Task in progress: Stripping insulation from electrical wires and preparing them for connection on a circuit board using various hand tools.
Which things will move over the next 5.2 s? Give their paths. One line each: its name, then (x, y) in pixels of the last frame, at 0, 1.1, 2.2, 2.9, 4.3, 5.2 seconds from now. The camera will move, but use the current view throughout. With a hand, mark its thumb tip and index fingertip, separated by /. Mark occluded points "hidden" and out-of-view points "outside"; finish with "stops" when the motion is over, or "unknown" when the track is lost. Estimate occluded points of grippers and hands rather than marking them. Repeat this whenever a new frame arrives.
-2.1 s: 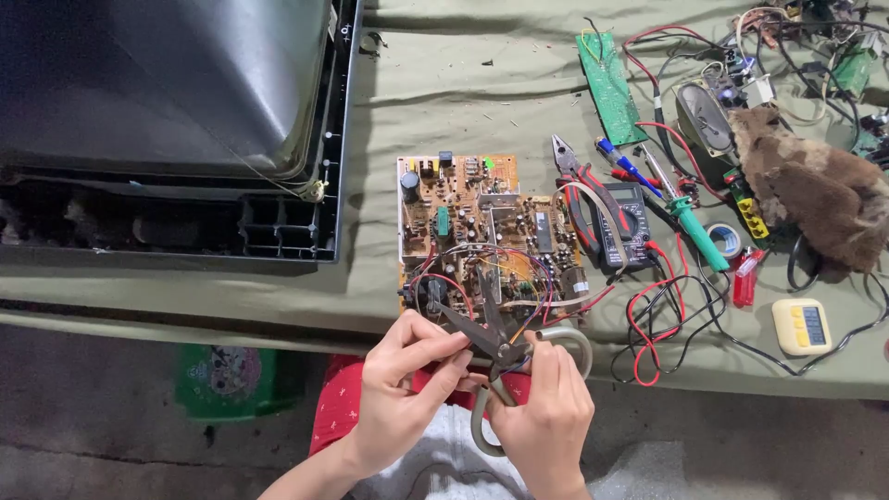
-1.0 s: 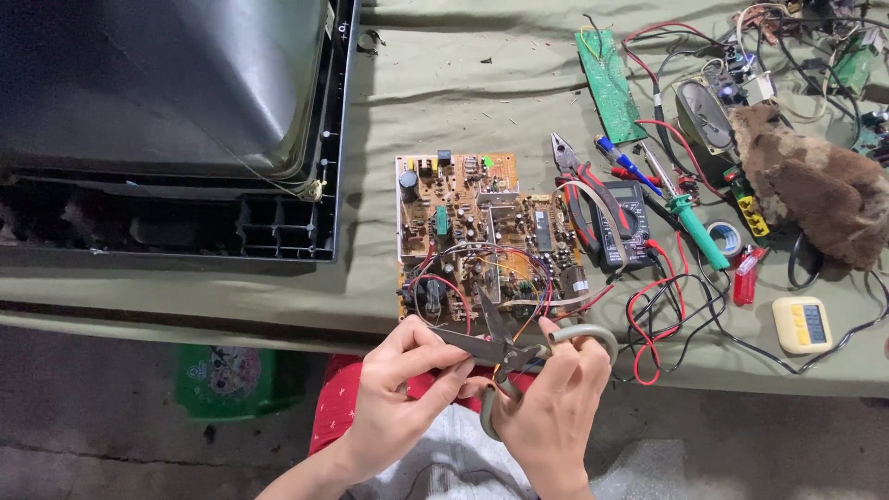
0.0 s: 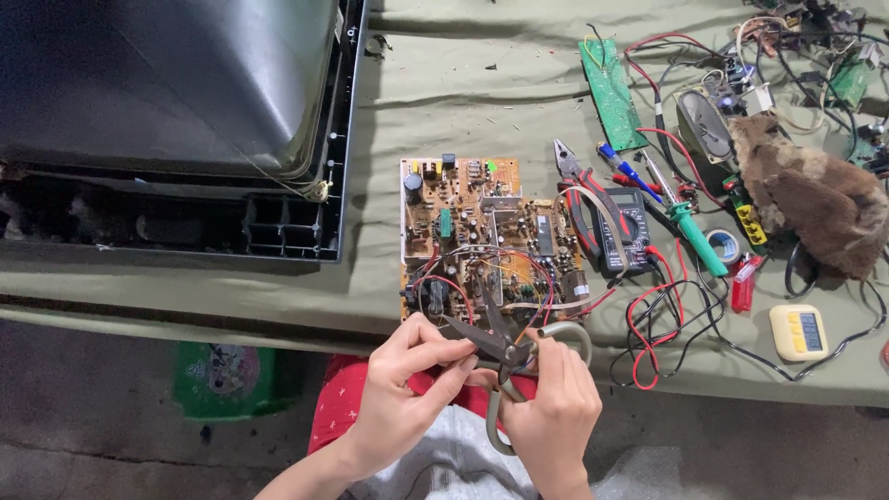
grey-handled scissors: (510, 358) (516, 379) (491, 400) (489, 405) (553, 347) (536, 359)
thick red circuit board wire: (469, 311) (469, 316) (467, 312) (466, 311) (444, 312) (448, 312)
orange and yellow wire pair: (528, 325) (491, 352) (510, 326) stops
left hand: (466, 361)/(474, 344) (464, 360)/(475, 352) (465, 370)/(466, 356) (467, 374)/(460, 366) (427, 362)/(454, 369) (427, 372)/(460, 384)
right hand: (488, 362)/(528, 338) (532, 424)/(478, 403) (507, 442)/(457, 366) (504, 449)/(466, 440) (487, 392)/(509, 381) (479, 411)/(495, 401)

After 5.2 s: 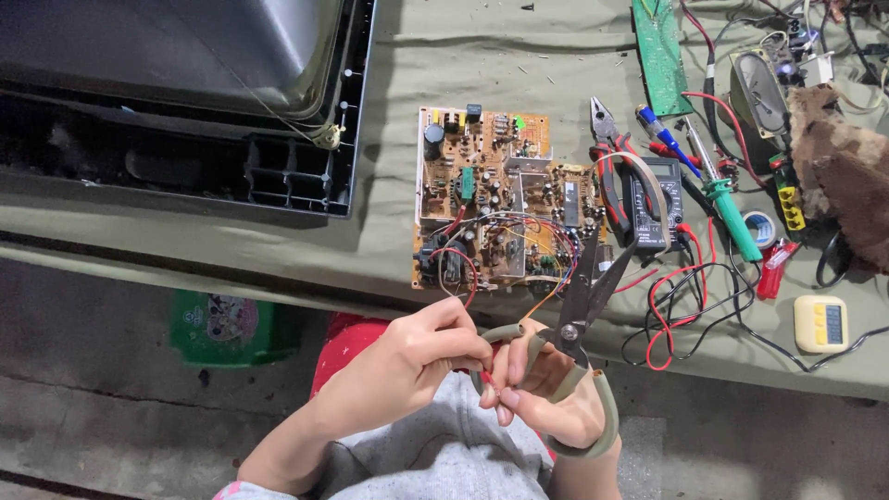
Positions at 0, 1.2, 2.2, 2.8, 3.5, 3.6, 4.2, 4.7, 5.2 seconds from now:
grey-handled scissors: (568, 340) (560, 347) (605, 325) (512, 372) (501, 367) (504, 352) (506, 355) (516, 349) (512, 338)
orange and yellow wire pair: (540, 303) (543, 299) (560, 290) (547, 319) (554, 312) (567, 305) (588, 301) (576, 297) (586, 284)
left hand: (449, 346)/(485, 362) (447, 350)/(485, 363) (489, 344)/(500, 340) (481, 327)/(484, 319) (480, 336)/(479, 343) (474, 334)/(473, 340) (474, 338)/(465, 354) (482, 325)/(486, 318) (472, 322)/(480, 327)
right hand: (502, 391)/(519, 381) (490, 379)/(511, 375) (529, 352)/(541, 350) (534, 433)/(469, 380) (472, 425)/(489, 339) (457, 384)/(510, 329) (497, 352)/(520, 338) (466, 358)/(523, 350) (469, 355)/(523, 305)

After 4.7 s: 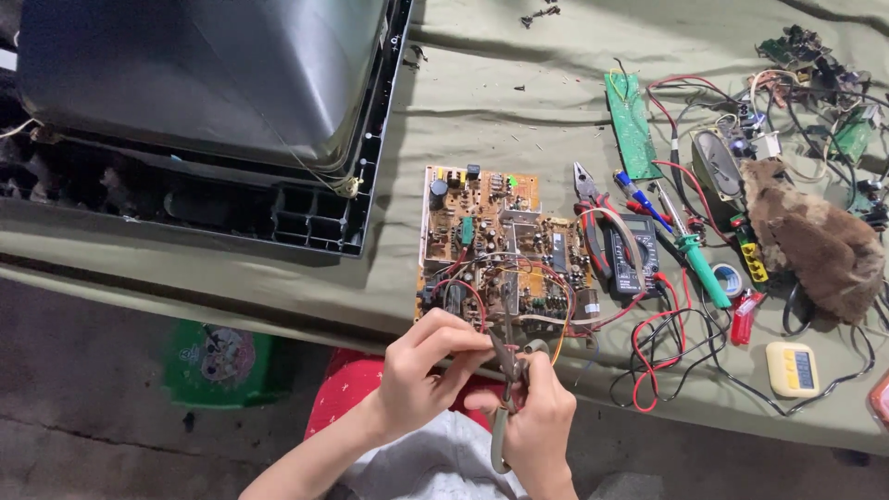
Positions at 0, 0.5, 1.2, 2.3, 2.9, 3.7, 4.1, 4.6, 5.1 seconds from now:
thick red circuit board wire: (482, 310) (469, 308) (464, 312) (463, 309) (469, 309) stops
orange and yellow wire pair: (564, 333) (572, 321) (560, 318) (560, 327) (558, 330) (541, 342) (534, 340) (535, 340) (574, 333)
left hand: (482, 350)/(486, 343) (474, 347)/(481, 353) (475, 360)/(473, 370) (473, 362)/(474, 371) (473, 362)/(476, 364) (473, 355)/(481, 345) (472, 364)/(489, 346) (481, 358)/(488, 344) (445, 362)/(482, 348)
right hand: (466, 388)/(517, 383) (468, 385)/(517, 340) (452, 400)/(499, 350) (457, 414)/(507, 376) (458, 408)/(509, 377) (480, 429)/(485, 375) (519, 435)/(480, 420) (515, 432)/(489, 416) (465, 404)/(516, 367)

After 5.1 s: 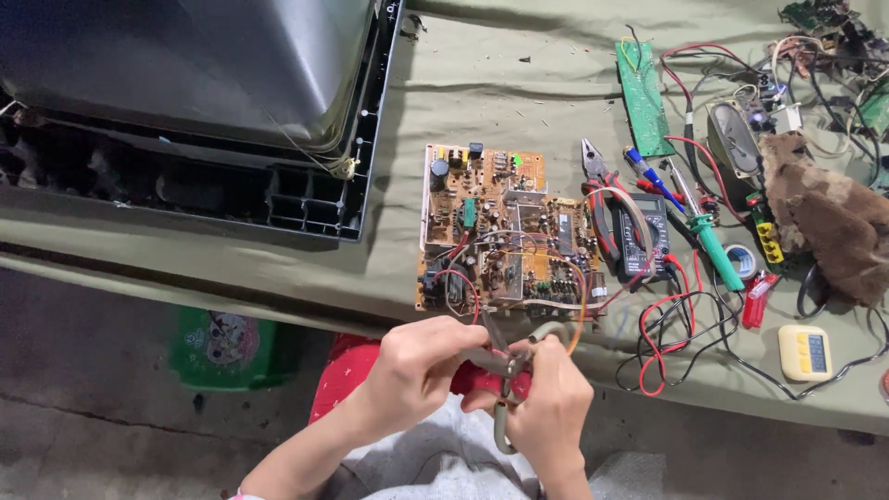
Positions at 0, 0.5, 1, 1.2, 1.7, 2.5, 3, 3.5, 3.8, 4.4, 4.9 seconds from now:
grey-handled scissors: (511, 369) (517, 385) (519, 402) (518, 406) (514, 382) (495, 390) (486, 387) (497, 389) (496, 379) (511, 366) (525, 380)
orange and yellow wire pair: (579, 319) (568, 299) (559, 315) (560, 317) (552, 321) (528, 326) (527, 328) (526, 326) (534, 321) (540, 329) (538, 328)
left hand: (444, 351)/(482, 337) (471, 380)/(483, 402) (477, 408)/(477, 424) (480, 409)/(476, 429) (489, 369)/(490, 374) (505, 372)/(447, 371) (501, 374)/(437, 365) (500, 376)/(459, 372) (492, 362)/(463, 359) (489, 353)/(486, 337) (484, 360)/(488, 374)
right hand: (466, 393)/(519, 354) (525, 367)/(531, 346) (516, 394)/(531, 373) (543, 384)/(530, 376) (484, 436)/(509, 380) (511, 427)/(471, 424) (531, 425)/(456, 414) (509, 432)/(456, 371) (460, 399)/(492, 372) (493, 358)/(531, 363) (499, 378)/(548, 361)

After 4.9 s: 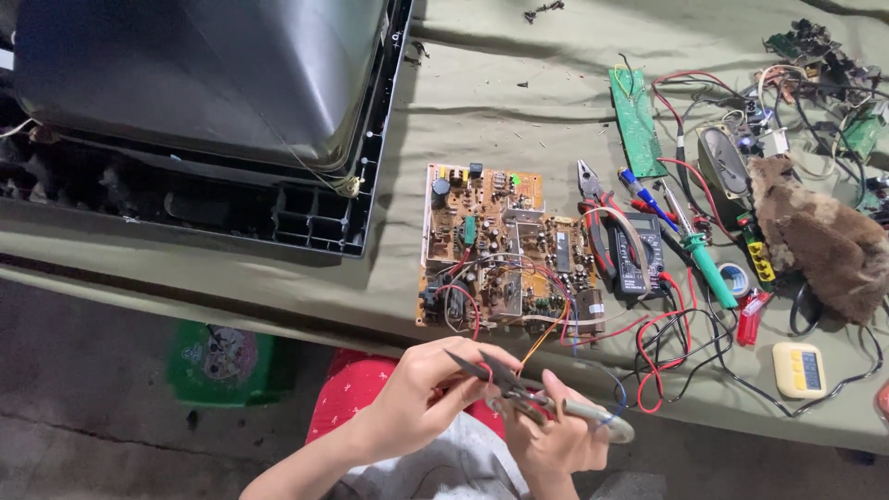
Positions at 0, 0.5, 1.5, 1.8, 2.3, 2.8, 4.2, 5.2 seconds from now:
grey-handled scissors: (525, 394) (496, 394) (487, 392) (486, 387) (484, 378) (496, 397) stops
left hand: (486, 373)/(490, 386) (489, 412)/(487, 386) (483, 360)/(426, 381) (489, 357)/(429, 378) (498, 352)/(442, 376) (471, 365)/(440, 374) (452, 344)/(473, 337) (470, 358)/(478, 354)
right hand: (500, 392)/(547, 376) (464, 415)/(487, 389) (468, 422)/(473, 394) (462, 407)/(472, 391) (461, 398)/(461, 362) (461, 397)/(478, 385) (468, 424)/(487, 374) (464, 426)/(497, 382)

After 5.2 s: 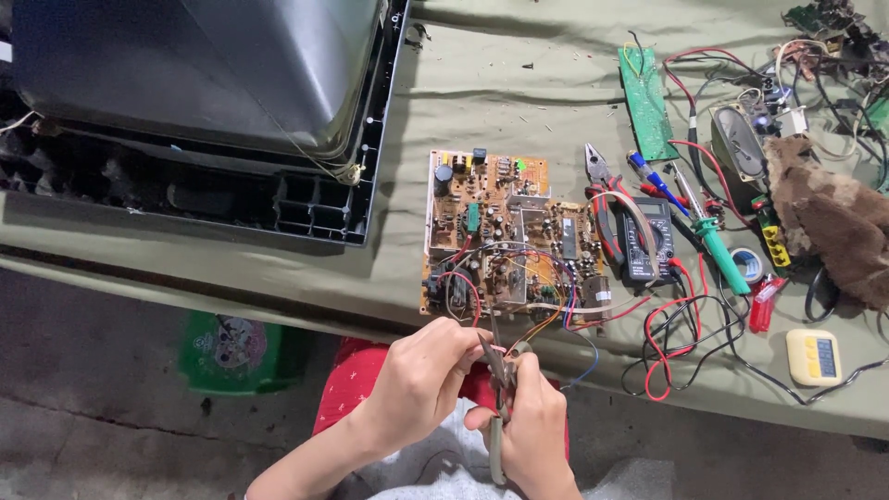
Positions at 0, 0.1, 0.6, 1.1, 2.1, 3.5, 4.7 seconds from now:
grey-handled scissors: (503, 386) (503, 386) (502, 390) (487, 394) (492, 354) (577, 361) (570, 361)
thick red circuit board wire: (478, 300) (479, 300) (479, 299) (490, 301) (484, 286) (501, 304) (502, 305)
orange and yellow wire pair: (538, 328) (538, 328) (538, 329) (524, 333) (540, 321) (560, 324) (495, 390)
left hand: (472, 347)/(480, 343) (471, 349)/(481, 348) (506, 392)/(482, 359) (501, 380)/(447, 378) (499, 317)/(447, 334) (498, 382)/(506, 394) (406, 266)/(425, 260)
right hand: (467, 415)/(502, 371) (469, 417)/(501, 375) (482, 409)/(496, 385) (487, 441)/(452, 380) (462, 360)/(493, 366) (509, 370)/(526, 369) (520, 363)/(515, 372)

